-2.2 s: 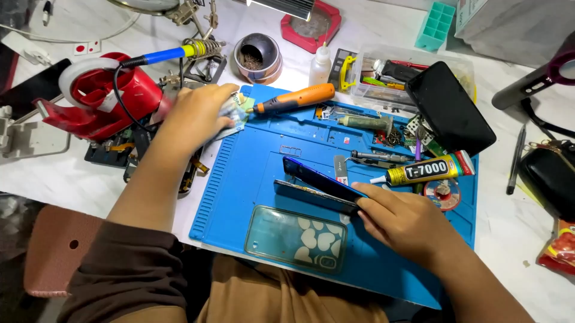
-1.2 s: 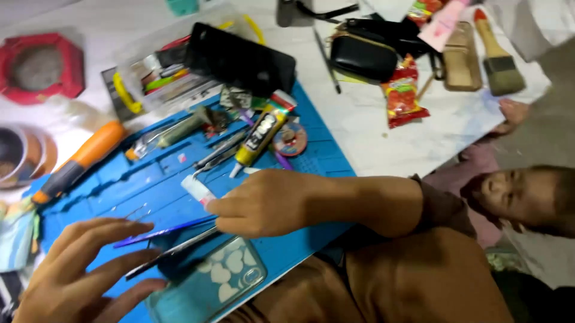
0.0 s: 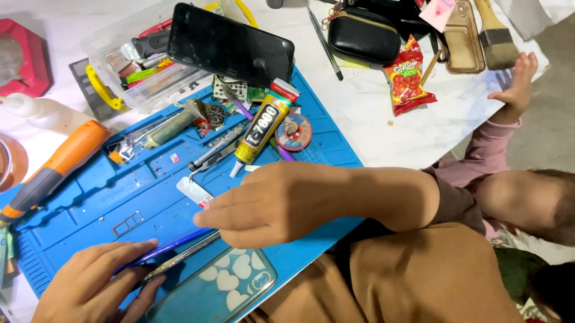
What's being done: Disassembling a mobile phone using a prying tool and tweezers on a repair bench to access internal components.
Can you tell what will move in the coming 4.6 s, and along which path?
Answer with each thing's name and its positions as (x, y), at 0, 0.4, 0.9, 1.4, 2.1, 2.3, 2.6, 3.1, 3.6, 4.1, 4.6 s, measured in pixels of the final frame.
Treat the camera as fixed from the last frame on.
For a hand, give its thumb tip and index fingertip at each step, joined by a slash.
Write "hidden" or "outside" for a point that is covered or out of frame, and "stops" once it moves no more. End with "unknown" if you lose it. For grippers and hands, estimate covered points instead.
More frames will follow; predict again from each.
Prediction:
blue phone back cover: (166, 248) (188, 241) (176, 245) (167, 253) (174, 250) (174, 249) (165, 259) (153, 267) stops
phone body with exposed battery: (180, 257) (194, 250) (182, 254) (174, 265) (178, 260) (177, 258) (169, 272) (159, 281) stops
curved metal tweezers: (253, 169) (253, 169) (268, 174) (246, 188) (280, 206) (267, 199) (235, 238) (188, 260) (196, 299) (191, 303) (201, 301)
left hand: (162, 279)/(149, 270) (157, 285)/(142, 285) (145, 285)/(127, 292) (138, 291)/(127, 292) (140, 284)/(126, 289) (140, 281)/(126, 288) (130, 279)/(120, 302) (127, 283)/(118, 308) (127, 283)/(122, 303) (124, 285)/(122, 304) (122, 284)/(122, 301)
right hand: (227, 230)/(236, 228) (254, 83)/(253, 80) (282, 184)/(295, 180) (253, 201)/(246, 195) (268, 219)/(247, 208) (267, 207)/(261, 200) (227, 241)/(231, 240) (199, 259)/(182, 249) (219, 295)/(192, 277) (221, 303)/(195, 289) (225, 296)/(200, 281)

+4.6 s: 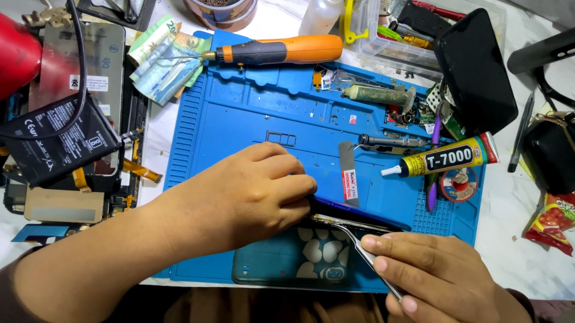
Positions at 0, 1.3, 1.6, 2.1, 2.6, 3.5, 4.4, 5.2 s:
curved metal tweezers: (388, 282) (384, 283) (384, 283) (385, 286) (378, 288) stops
right hand: (390, 290)/(383, 261) (382, 286)/(376, 260) (384, 282)/(375, 259) (392, 284)/(377, 259) (384, 295)/(372, 269) (387, 293)/(374, 266) (390, 301)/(372, 268) (386, 287)/(374, 262)

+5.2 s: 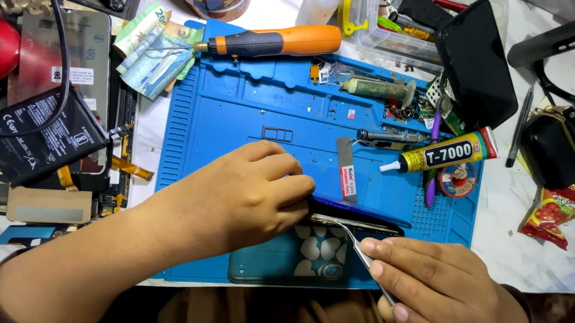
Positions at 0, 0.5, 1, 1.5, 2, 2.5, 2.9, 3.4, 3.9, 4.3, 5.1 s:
left hand: (301, 197)/(282, 213) (299, 196)/(283, 213) (302, 198)/(285, 213) (302, 198)/(283, 214) (303, 200)/(282, 214) (301, 198)/(281, 214) (301, 199)/(282, 215) (303, 198)/(283, 214) (302, 197)/(282, 213) (312, 215)/(285, 221) (311, 214)/(284, 221)
right hand: (388, 289)/(376, 263) (388, 292)/(374, 265) (391, 297)/(373, 268) (388, 294)/(373, 268) (375, 300)/(368, 271) (392, 303)/(374, 269) (387, 299)/(373, 268) (383, 300)/(371, 267) (390, 287)/(374, 256) (383, 297)/(371, 263) (383, 295)/(373, 260)

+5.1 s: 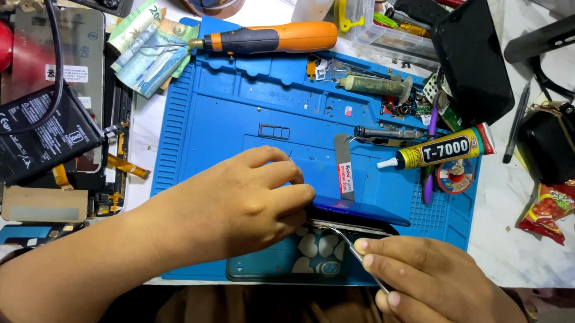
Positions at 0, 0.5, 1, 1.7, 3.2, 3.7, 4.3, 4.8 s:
curved metal tweezers: (381, 284) (381, 284) (380, 285) (380, 284) (404, 278) (393, 278) (387, 278) (381, 280)
right hand: (380, 291)/(370, 256) (379, 291)/(370, 258) (381, 292)/(368, 258) (379, 288)/(366, 261) (418, 284)/(396, 242) (385, 281)/(393, 269) (382, 289)/(384, 266) (389, 285)/(376, 254)

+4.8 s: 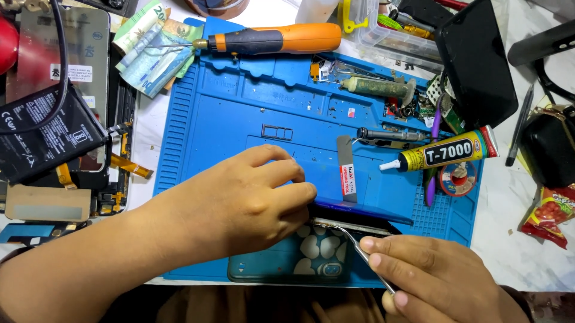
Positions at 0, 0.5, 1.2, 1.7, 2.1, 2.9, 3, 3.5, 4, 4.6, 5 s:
curved metal tweezers: (385, 282) (383, 283) (384, 285) (386, 285) (383, 285) (395, 282) (395, 282) (392, 281) (391, 283) (461, 216) (449, 200)
right hand: (392, 286)/(379, 256) (390, 291)/(375, 256) (390, 291)/(376, 258) (397, 295)/(379, 258) (388, 293)/(375, 257) (401, 289)/(386, 243) (401, 285)/(384, 247) (396, 287)/(383, 248) (398, 289)/(381, 253) (428, 223)/(432, 207) (416, 209)/(419, 197)

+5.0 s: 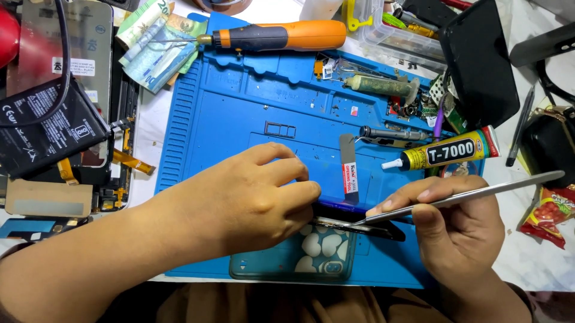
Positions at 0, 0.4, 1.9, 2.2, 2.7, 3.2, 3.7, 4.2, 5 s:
blue phone back cover: (349, 206) (348, 206) (350, 209) (354, 210) (358, 199) (359, 177) (349, 166) (343, 165) (347, 161)
curved metal tweezers: (454, 199) (458, 210) (454, 257) (534, 275) (407, 203) (404, 180) (393, 161) (383, 166) (393, 180)
left hand: (311, 203)/(288, 212) (309, 203)/(287, 214) (313, 209)/(289, 216) (310, 209)/(287, 217) (314, 217)/(295, 216) (322, 219)/(304, 213) (321, 219)/(298, 215) (317, 211)/(300, 217) (319, 217)/(311, 213)
right hand: (421, 208)/(424, 196) (423, 218)/(426, 206) (425, 255)/(428, 237) (486, 243)/(477, 243) (384, 210)/(398, 201) (386, 187)/(400, 179) (387, 166)/(392, 168) (384, 170)/(387, 166) (371, 190)/(388, 174)

